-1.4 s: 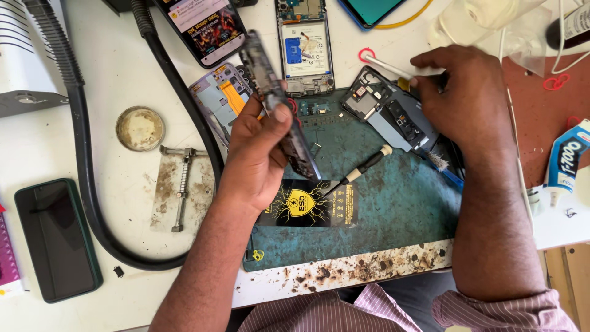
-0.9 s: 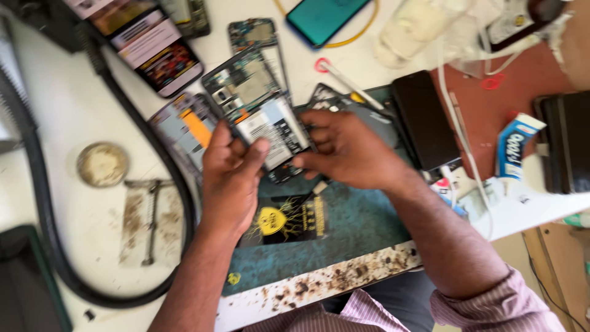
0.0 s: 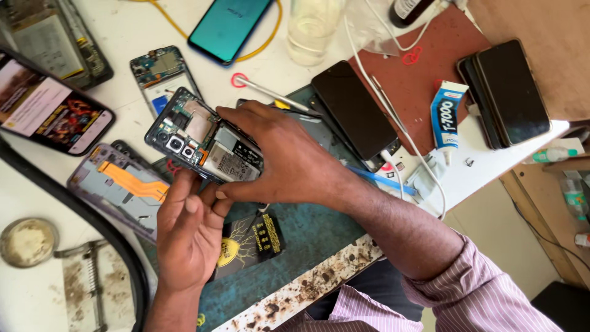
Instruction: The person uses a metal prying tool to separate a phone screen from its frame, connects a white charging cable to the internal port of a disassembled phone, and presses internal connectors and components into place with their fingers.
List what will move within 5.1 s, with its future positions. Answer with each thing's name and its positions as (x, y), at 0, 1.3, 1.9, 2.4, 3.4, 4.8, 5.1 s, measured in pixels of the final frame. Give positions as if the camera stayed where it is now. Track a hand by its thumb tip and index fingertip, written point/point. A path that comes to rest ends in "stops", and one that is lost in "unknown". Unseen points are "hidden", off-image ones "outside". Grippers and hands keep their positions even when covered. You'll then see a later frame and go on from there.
opened phone chassis with triple camera: (205, 140) (272, 131) (288, 132) (290, 123) (296, 101) (269, 119) (269, 119)
black and cream screwdriver: (264, 207) (264, 207) (252, 206) (260, 195) hidden (251, 182) (249, 174)
left hand: (192, 199)/(204, 156) (240, 194)/(242, 173) (260, 213)/(252, 190) (272, 206)/(255, 181) (158, 167)/(141, 139) (250, 191)/(238, 173) (245, 191)/(233, 174)
right hand: (230, 191)/(221, 105) (267, 161)/(262, 98) (271, 107)/(288, 89) unknown

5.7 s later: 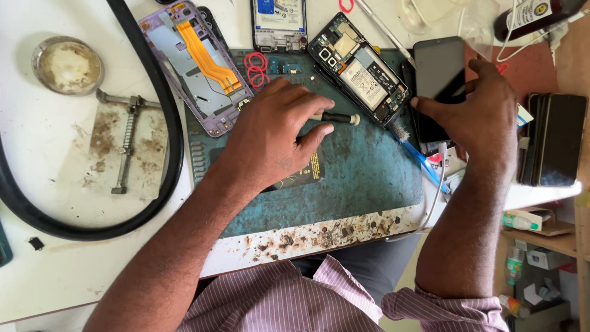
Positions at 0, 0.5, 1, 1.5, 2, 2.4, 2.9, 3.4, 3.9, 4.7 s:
black backless phone with white battery: (440, 88) (441, 88) (323, 94) (314, 72) (324, 58) (319, 64) (318, 68) (311, 69) (307, 69) (300, 86)
white charging cable: (426, 219) (433, 221) (332, 256) (355, 227) (367, 182) (352, 192) (352, 210) (339, 229) (333, 229) (330, 231)
black and cream screwdriver: (330, 117) (328, 122) (339, 121) (350, 119) stops
left hand: (328, 132)/(326, 106) (327, 129)/(325, 107) (354, 136)/(326, 56) (344, 137)/(312, 50) (346, 136)/(306, 39) (345, 140)/(302, 34) (349, 138)/(305, 40) (260, 61)/(288, 49) (263, 63)/(292, 51) (322, 119)/(311, 53)
right hand: (418, 107)/(472, 61) (450, 88)/(461, 67) (352, 94)/(364, 63) (352, 75)/(341, 71) (347, 78)/(342, 78) (348, 76)/(344, 77) (351, 72)/(344, 74) (369, 56)/(353, 62) (369, 55)/(354, 63) (372, 70)/(354, 76)

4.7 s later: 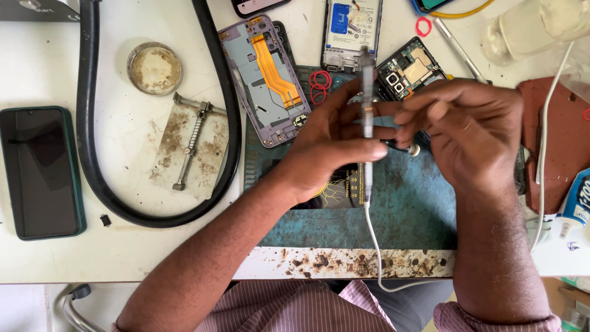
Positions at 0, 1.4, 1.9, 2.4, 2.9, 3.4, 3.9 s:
black backless phone with white battery: (367, 120) (321, 107) (323, 113) (327, 123) (380, 166) (387, 163) (356, 199)
white charging cable: (381, 277) (380, 307) (376, 328) (381, 330) outside (408, 308) (431, 297)
black card with yellow shield logo: (324, 190) (324, 190) (335, 192) (545, 156) (549, 166) stops
black and cream screwdriver: (396, 146) (396, 146) (396, 146) (396, 146) (391, 147) (386, 148) (381, 149)
small black plastic phone cover plate: hidden (347, 179) (349, 185) (343, 201) (367, 245) (405, 231) (390, 227)
left hand: (378, 148)/(373, 77) (298, 123)/(362, 46) (301, 122)/(367, 62) (318, 124)/(381, 69) (331, 108)/(417, 121) (351, 101)/(376, 101) (370, 161)/(377, 148)
right hand: (438, 103)/(418, 107) (356, 207)/(356, 165) (366, 209)/(381, 187) (520, 232)/(543, 221) (414, 242)/(405, 172) (427, 209)/(420, 185) (395, 210)/(385, 193)

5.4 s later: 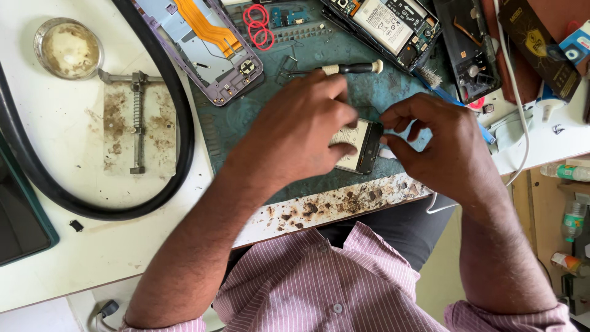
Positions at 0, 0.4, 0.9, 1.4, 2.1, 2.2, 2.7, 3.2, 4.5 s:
left hand: (350, 160)/(347, 127) (348, 178)/(341, 131) (347, 167)/(342, 130) (346, 169)/(338, 132) (346, 167)/(340, 130) (345, 167)/(341, 130) (342, 168)/(338, 131) (340, 167)/(337, 129) (329, 65)/(344, 46)
right hand: (386, 137)/(386, 117) (382, 137)/(377, 113) (384, 139)/(381, 123) (388, 142)/(385, 121) (388, 142)/(382, 118) (395, 138)/(384, 123) (388, 134)/(378, 127) (384, 137)/(376, 117) (467, 128)/(463, 118)

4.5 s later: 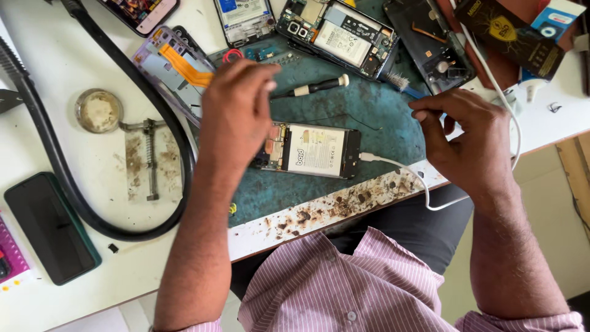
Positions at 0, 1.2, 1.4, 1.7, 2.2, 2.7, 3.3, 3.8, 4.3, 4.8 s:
silver metal prying tool: hidden hidden hidden (408, 155) (398, 196) (401, 195) (358, 217) (358, 214) (359, 214) (366, 219)
small black plastic phone cover plate: (351, 154) (351, 154) (351, 154) (351, 154) (351, 154) (351, 154) (351, 154) (351, 154) (351, 154) (335, 147)
left hand: (278, 89)/(284, 71) (308, 138)/(314, 115) (319, 157)/(327, 129) (319, 177)/(341, 129) (327, 177)/(344, 126) (328, 178)/(345, 127) (334, 176)/(343, 126) (337, 177)/(349, 136) (336, 176)/(346, 139) (333, 169)/(342, 143)

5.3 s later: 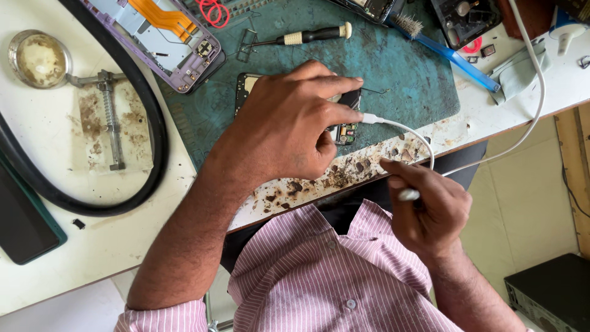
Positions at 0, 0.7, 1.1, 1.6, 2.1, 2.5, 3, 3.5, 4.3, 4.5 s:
black and cream screwdriver: (305, 36) (305, 36) (305, 36) (305, 36) (305, 36) (305, 36) (305, 36) (305, 36) (298, 15) (289, 11)
silver metal prying tool: (406, 192) (358, 184) (354, 184) (358, 172) (416, 102) (414, 73) (393, 53) stops
small black plastic phone cover plate: (348, 103) (343, 100) (342, 100) (345, 99) (339, 104) (340, 100) (287, 80) (274, 46) hidden hidden
left hand: (323, 134)/(353, 117) (336, 134)/(339, 131) (333, 139)/(338, 131) (333, 138)/(341, 129) (332, 126)/(344, 97) (328, 110)/(339, 82) (300, 85)/(304, 70) (271, 51)/(274, 42) (316, 77)/(310, 77) (318, 71)/(312, 75)
right hand: (391, 175)/(384, 163) (348, 165)/(349, 138) (356, 169)/(353, 135) (362, 168)/(347, 137) (410, 119)/(408, 90) (422, 78)/(422, 69) (383, 102)/(383, 95) (375, 95)/(383, 94) (392, 99)/(388, 82) (391, 105)/(390, 87)

